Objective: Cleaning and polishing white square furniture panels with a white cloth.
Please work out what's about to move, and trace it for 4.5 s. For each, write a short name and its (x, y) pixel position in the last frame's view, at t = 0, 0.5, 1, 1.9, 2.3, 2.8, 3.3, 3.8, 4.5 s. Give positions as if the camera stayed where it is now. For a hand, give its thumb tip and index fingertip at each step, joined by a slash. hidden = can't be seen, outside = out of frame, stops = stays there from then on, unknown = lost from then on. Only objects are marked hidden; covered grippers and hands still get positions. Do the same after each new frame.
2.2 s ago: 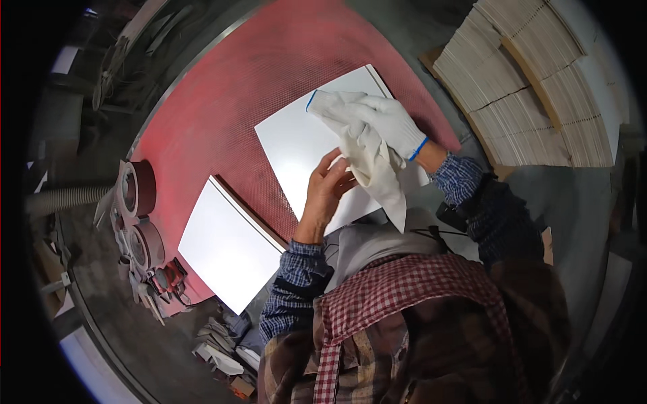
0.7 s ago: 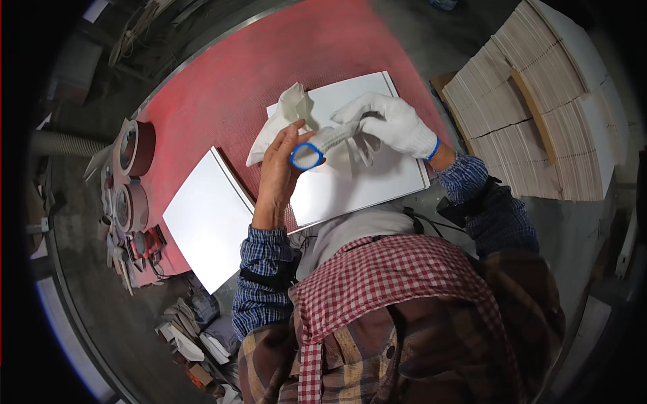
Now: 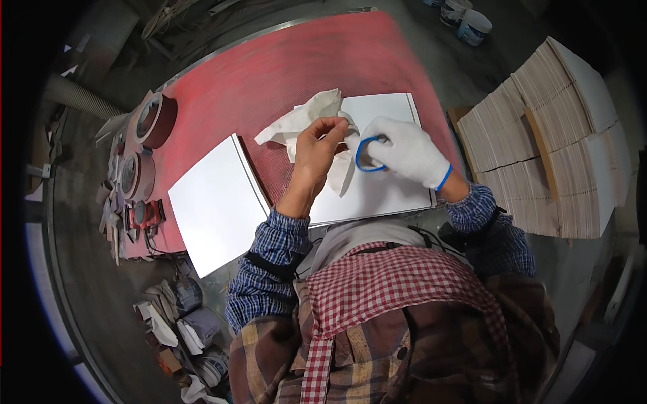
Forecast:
white cloth: (303, 118) (303, 118) (303, 118) (303, 118) (303, 118) (306, 52) (318, 43) (359, 132) (356, 137)
white glove with blue cuff: (366, 151) (345, 138) (351, 161) (350, 105) (331, 116) (353, 144) (352, 147) (308, 341) (362, 338)
black cable with strap: hidden hidden hidden (320, 292) (320, 292) (320, 292) (320, 292) (288, 308) (351, 315)
left hand: (344, 127)/(344, 124) (396, 129)/(387, 114) (385, 155)/(382, 138) (317, 93)/(339, 79) (312, 101)/(318, 98) (348, 126)/(353, 130) (351, 134)/(356, 136) (315, 324)/(315, 321) (360, 320)/(364, 320)
right hand: (366, 143)/(370, 140) (389, 123)/(380, 112) (364, 168)/(355, 169) (399, 129)/(397, 125) (352, 100)/(356, 101) (321, 68)/(324, 59) (349, 46)/(344, 37) (399, 144)/(377, 130) (393, 149)/(382, 131)

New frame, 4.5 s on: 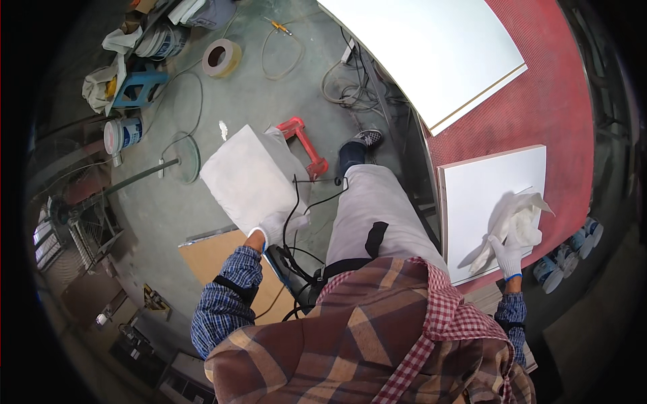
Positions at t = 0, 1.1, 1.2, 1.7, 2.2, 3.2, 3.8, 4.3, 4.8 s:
white cloth: (520, 219) (505, 230) (532, 229) stops
white glove with blue cuff: (278, 226) (203, 154) (217, 156) (315, 194) (318, 208) (295, 174) (150, 83) (307, 167) (267, 230)
black cable with strap: (296, 197) (227, 91) (247, 85) (396, 144) (426, 173) (372, 176) outside (384, 167) (338, 207)
left hand: (302, 220)/(299, 219) (213, 113)/(222, 115) (236, 114)/(242, 112) (394, 233)/(406, 179) (372, 220)/(369, 208) (312, 154)/(304, 170) (170, 55)/(173, 20) (371, 206)/(395, 174) (326, 249)/(321, 242)
right hand: (493, 237)/(506, 223) (529, 211)/(537, 202) (517, 203)/(526, 183) (399, 140)/(402, 83) (423, 137)/(414, 129) (443, 253)/(430, 252) (486, 160)/(451, 128) (458, 199)/(421, 176) (520, 152)/(505, 130)

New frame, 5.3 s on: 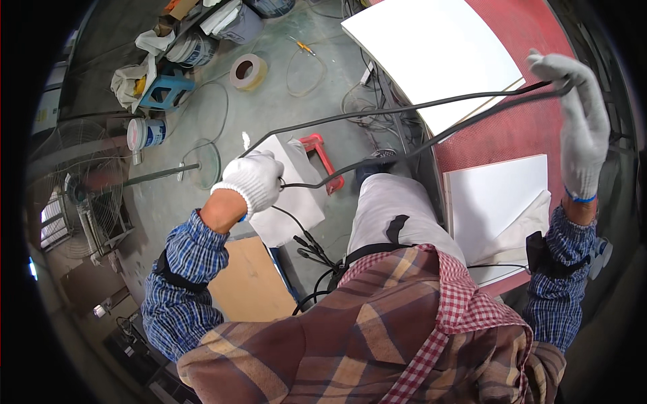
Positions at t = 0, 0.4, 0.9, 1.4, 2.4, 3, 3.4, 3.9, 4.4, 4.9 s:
white glove with blue cuff: (251, 182) (257, 171) (279, 178) (245, 192) (315, 295) (286, 287) (287, 277) (284, 272) (292, 175) (297, 176)
black cable with strap: (323, 177) (304, 184) (331, 197) (312, 185) (396, 170) (306, 203) (306, 186) (313, 204) (331, 185) (341, 191)
left hand: (275, 176)/(274, 175) (300, 183)/(298, 192) (320, 194)/(324, 194) (274, 210)/(274, 214) (325, 313)/(328, 315) (289, 290)/(293, 295) (269, 275)/(276, 284) (291, 282)/(304, 287) (327, 190)/(317, 200) (327, 194)/(330, 193)
right hand: (561, 78)/(544, 60) (461, 132)/(428, 91) (428, 205)/(418, 195) (517, 159)/(509, 145) (465, 202)/(451, 188) (485, 307)/(480, 309) (471, 305)/(466, 305) (478, 286)/(474, 283) (473, 197)/(467, 179) (364, 191)/(338, 148)

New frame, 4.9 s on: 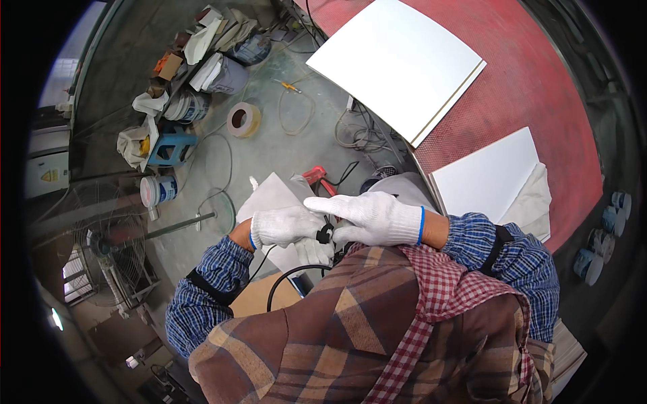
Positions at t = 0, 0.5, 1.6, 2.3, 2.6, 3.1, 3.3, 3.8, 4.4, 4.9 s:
white glove with blue cuff: (287, 227) (290, 220) (289, 225) (292, 210) (274, 193) (389, 160) (405, 145) (497, 73) stops
black cable with strap: (325, 232) (330, 217) (342, 221) (355, 230) (369, 223) (386, 213) (389, 212) (388, 199) (366, 194) (365, 196)
left hand: (316, 235)/(320, 234) (322, 214)/(329, 218) (329, 226)/(335, 217) (298, 163)/(343, 180) (281, 184)/(301, 180) (337, 163)/(370, 108) (374, 174)/(398, 163) (367, 187)/(376, 174) (360, 194)/(361, 195) (357, 200)/(360, 195)
right hand: (339, 232)/(312, 202) (345, 218)/(345, 212) (358, 212)/(350, 210) (346, 207)/(349, 207) (360, 192)/(362, 199) (386, 185)/(382, 193) (393, 182)/(386, 186) (394, 180)/(387, 182) (375, 194)/(369, 190) (374, 199)/(367, 190)

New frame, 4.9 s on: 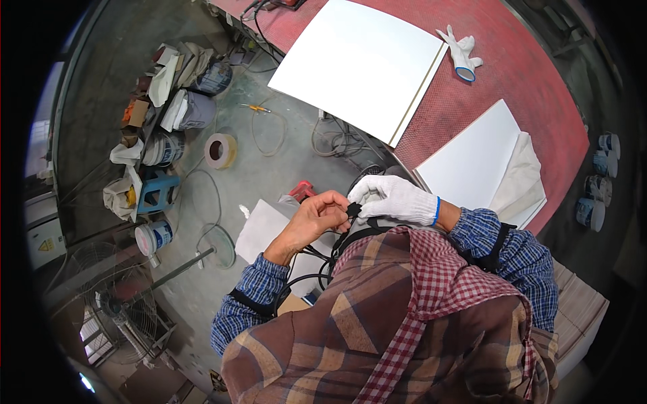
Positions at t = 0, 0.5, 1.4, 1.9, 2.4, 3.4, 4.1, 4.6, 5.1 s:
black cable with strap: (353, 210) (347, 206) (344, 210) (352, 213) (355, 205) (358, 197) (359, 197) (358, 207) (363, 199)
left hand: (346, 215)/(348, 209) (341, 207)/(342, 198) (332, 209)/(336, 201) (342, 215)/(346, 206) (348, 218)/(349, 201) (343, 199)/(345, 188) (353, 178)/(352, 180) (355, 192)/(356, 194) (353, 197)/(355, 198)
right hand: (363, 212)/(354, 203) (361, 210)/(348, 196) (362, 208)/(358, 206) (359, 208)/(356, 211) (360, 198)/(359, 207) (364, 195)/(362, 203) (366, 191)/(366, 200) (355, 182)/(352, 187) (364, 176)/(364, 183)

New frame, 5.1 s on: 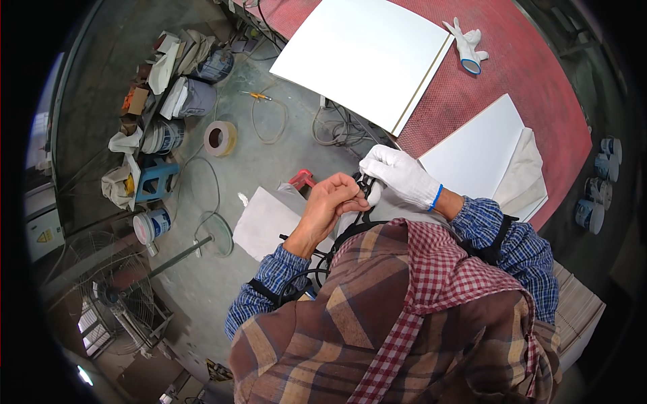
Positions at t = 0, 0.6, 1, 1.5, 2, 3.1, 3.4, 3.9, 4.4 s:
black cable with strap: (364, 187) (363, 192) (361, 198) (362, 200) (360, 198) (349, 203) (349, 202) (346, 207) (354, 207)
left hand: (354, 184)/(356, 186) (354, 190)/(358, 189) (347, 195)/(352, 194) (348, 197)/(355, 198) (347, 194)/(352, 196) (331, 288)/(336, 291) (333, 296)/(341, 297) (349, 302)/(355, 297) (331, 293)/(340, 290)
right hand: (366, 163)/(366, 171) (363, 168)/(362, 174) (366, 170)/(356, 183) (371, 169)/(359, 188) (366, 173)/(359, 187) (347, 183)/(344, 193) (348, 184)/(344, 193) (343, 187)/(342, 196) (354, 190)/(348, 199)

